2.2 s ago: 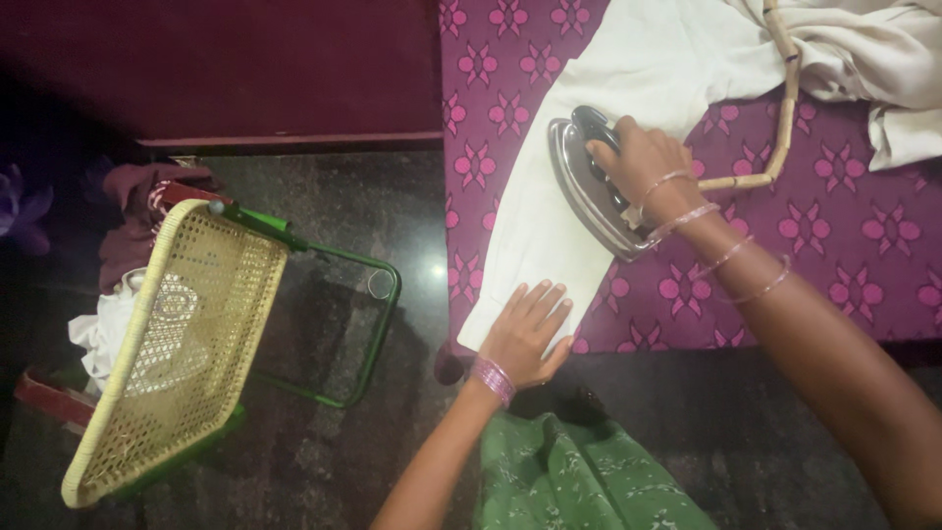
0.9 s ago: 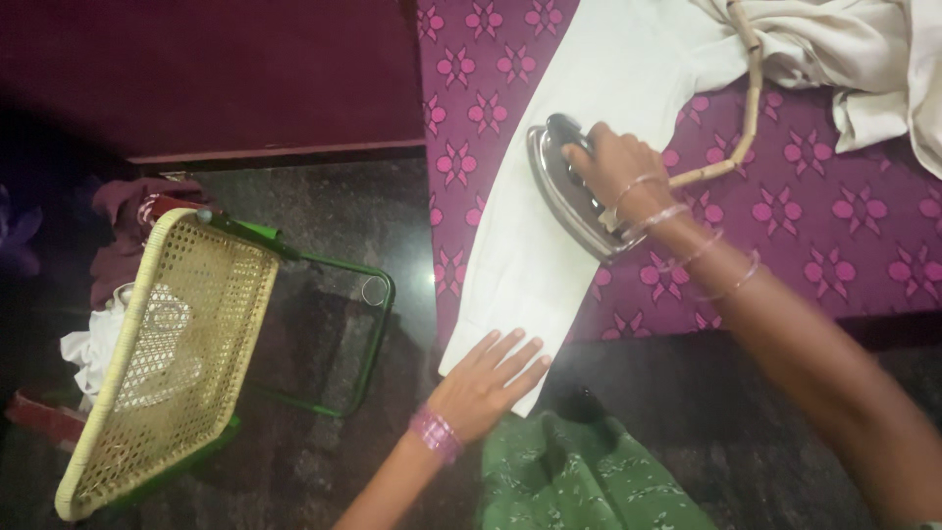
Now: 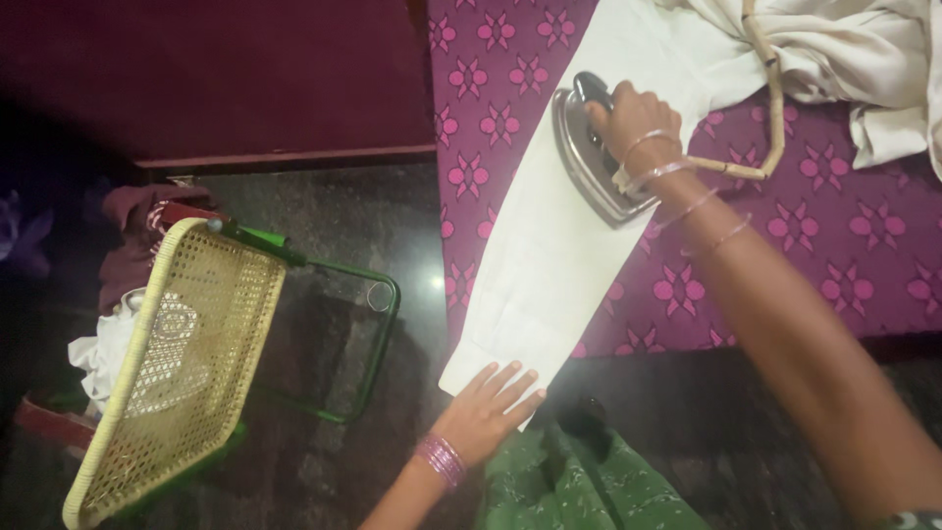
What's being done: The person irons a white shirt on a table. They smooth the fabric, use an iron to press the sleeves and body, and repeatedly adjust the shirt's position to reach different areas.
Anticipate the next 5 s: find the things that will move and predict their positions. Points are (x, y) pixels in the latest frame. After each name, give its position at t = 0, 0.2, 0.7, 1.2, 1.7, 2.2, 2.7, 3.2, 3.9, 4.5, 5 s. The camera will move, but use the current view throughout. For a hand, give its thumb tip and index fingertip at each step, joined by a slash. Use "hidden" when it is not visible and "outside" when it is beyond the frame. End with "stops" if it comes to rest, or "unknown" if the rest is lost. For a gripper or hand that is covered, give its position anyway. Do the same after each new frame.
steel iron with black handle: (599, 149) (605, 124) (614, 154) (625, 183) (613, 130) (621, 135) (628, 143) (623, 75) (641, 109) (745, 195) (860, 181)
left hand: (511, 419)/(540, 390) (507, 431)/(541, 393) (570, 292)/(585, 263) (579, 270)/(577, 222) (599, 264)/(581, 210) (600, 259)/(585, 201) (595, 266)/(582, 203) (598, 265)/(583, 200) (600, 260)/(586, 197) (592, 252)/(584, 188) (588, 249)/(580, 188)
right hand: (591, 107)/(620, 110) (595, 82)/(626, 85) (610, 115)/(640, 115) (619, 145)/(648, 149) (608, 90)/(636, 91) (613, 98)/(643, 97) (620, 104)/(648, 110) (624, 18)/(644, 26) (633, 67)/(660, 72) (736, 151)/(738, 170) (905, 129)/(869, 175)

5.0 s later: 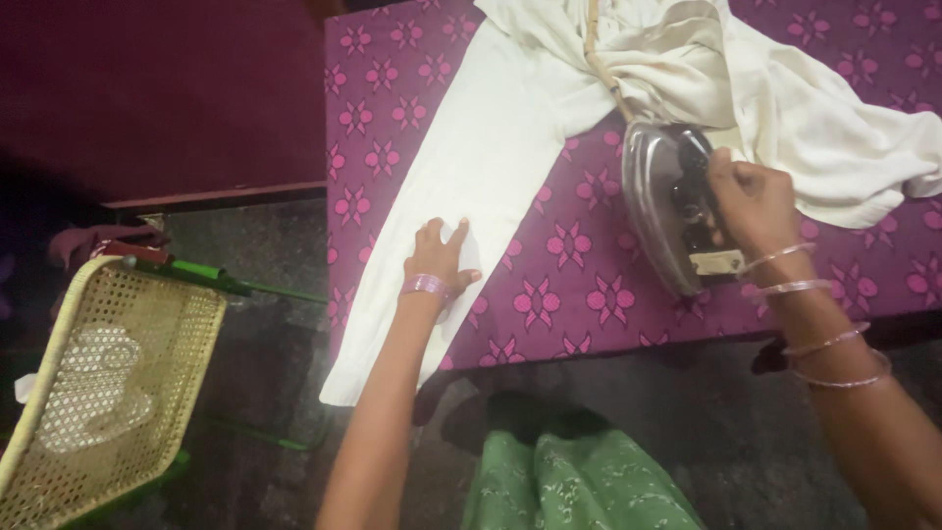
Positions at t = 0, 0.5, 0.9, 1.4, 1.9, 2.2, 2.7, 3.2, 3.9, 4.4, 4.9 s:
steel iron with black handle: (680, 203) outside outside outside outside (862, 2) (843, 19) (849, 44) outside stops
white long-sleeved shirt: (633, 77) (633, 77) (633, 77) (633, 77) (633, 77) (633, 77) (633, 77) (633, 77) (628, 118) (618, 121) (579, 128)
left hand: (476, 278)/(463, 220) (476, 284)/(464, 225) (473, 293)/(465, 236) (469, 302)/(463, 244) (469, 308)/(462, 250) (471, 307)/(465, 248) (472, 304)/(464, 246) (467, 272)/(445, 241) (432, 191)/(403, 185) (404, 206)/(388, 211) (329, 247)/(320, 260)
right hand: (713, 153)/(701, 194) outside/(938, 37) outside outside outside outside outside/(913, 5) outside/(920, 17) (826, 83)/(834, 66) (753, 68)/(759, 60) outside

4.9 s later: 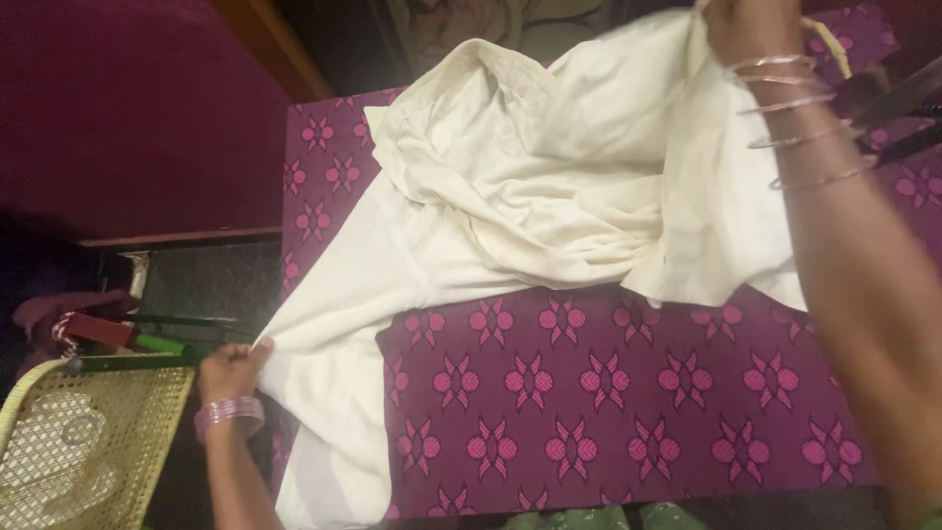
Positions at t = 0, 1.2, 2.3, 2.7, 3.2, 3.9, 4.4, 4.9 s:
white long-sleeved shirt: (537, 213) (527, 205) (543, 184) (527, 184) (544, 182) (540, 188) (550, 198) (576, 223)
left hand: (268, 344)/(260, 356) (535, 280)/(532, 261) (555, 182)/(547, 139) (582, 267)/(584, 249) (559, 219)/(559, 213) (561, 237)/(547, 219) (555, 302)/(550, 269) (501, 322)/(495, 310)
right hand: (696, 17)/(704, 29) (723, 237)/(723, 220) (743, 135)/(757, 100) (770, 202)/(785, 181) (733, 284)/(715, 272) (736, 251)/(729, 235) (846, 274)/(834, 271) (898, 376)/(876, 356)

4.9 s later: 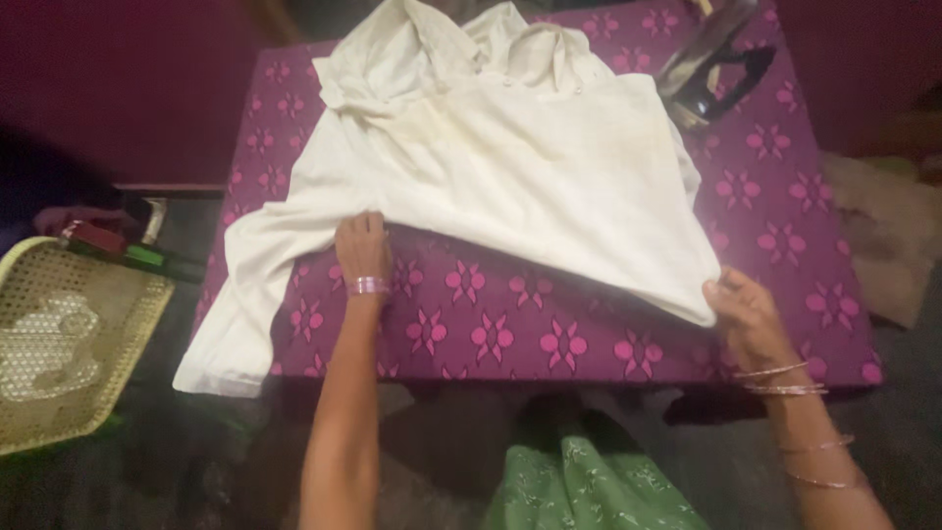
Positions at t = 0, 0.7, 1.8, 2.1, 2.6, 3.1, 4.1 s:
white long-sleeved shirt: (478, 159) (495, 186) (492, 211) (483, 196) (482, 188) (479, 200) (459, 180)
left hand: (388, 232)/(381, 220) (372, 281)/(380, 263) (423, 238)/(417, 230) (438, 188)/(434, 180) (348, 102)/(327, 74) (348, 98)/(334, 82) (252, 113)/(223, 106)
right hand: (709, 286)/(700, 272) (712, 299)/(710, 292) (672, 203)/(694, 226) (574, 139)/(590, 144) (466, 59)/(468, 60) (450, 76)/(465, 55) (373, 38)/(369, 34)

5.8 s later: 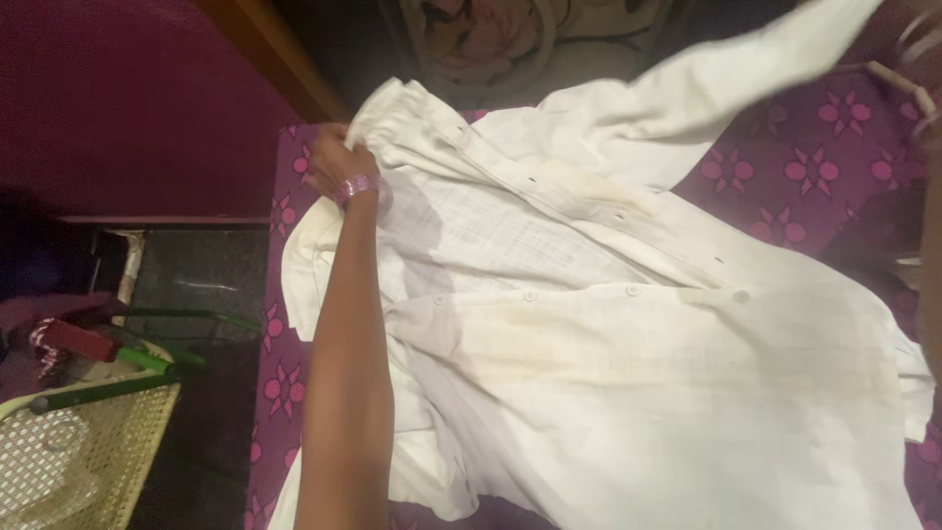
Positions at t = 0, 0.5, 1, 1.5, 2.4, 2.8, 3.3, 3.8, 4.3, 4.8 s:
white long-sleeved shirt: (611, 317) (594, 326) (590, 348) (581, 368) (572, 334) (556, 304) (514, 278) (490, 281) (463, 304) (441, 316)
left hand: (362, 145)/(347, 132) (357, 150)/(340, 145) (394, 217)/(383, 193) (357, 372)/(341, 350) (364, 396)/(333, 382) (356, 409)/(331, 393) (312, 408)/(305, 398) (266, 423)/(262, 421) (184, 523)/(191, 528) (168, 513)/(174, 514)

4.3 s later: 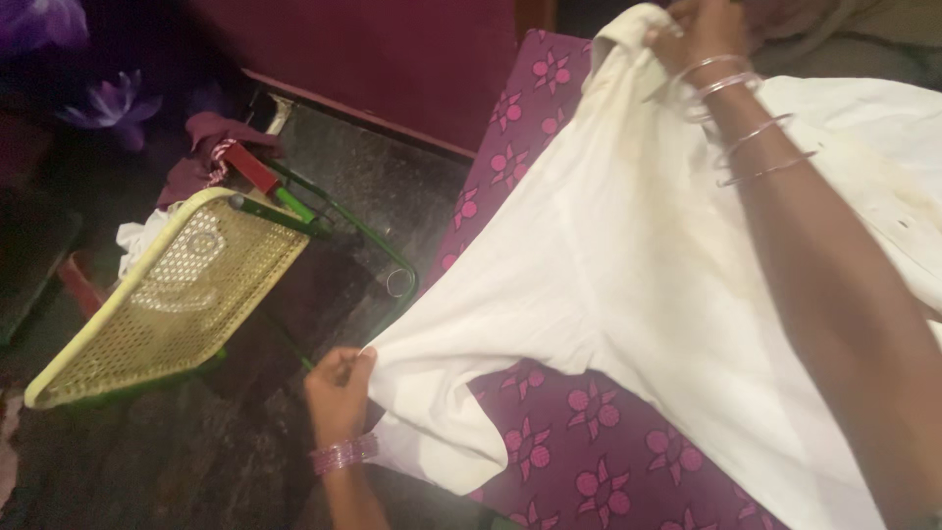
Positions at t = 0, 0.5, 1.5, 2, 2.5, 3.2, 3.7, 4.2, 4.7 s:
white long-sleeved shirt: (706, 258) (696, 258) (794, 344) (832, 386) (847, 446) (835, 473) (885, 472) (939, 528) (881, 484)
left hand: (370, 351)/(370, 359) (362, 337)/(362, 340) (441, 421)/(430, 409) (487, 415)/(486, 406) (458, 508)/(467, 506) outside outside outside outside
right hand: (650, 33)/(672, 30) (479, 435)/(479, 423) (612, 520)/(612, 499) (763, 514)/(784, 511) outside outside outside outside outside

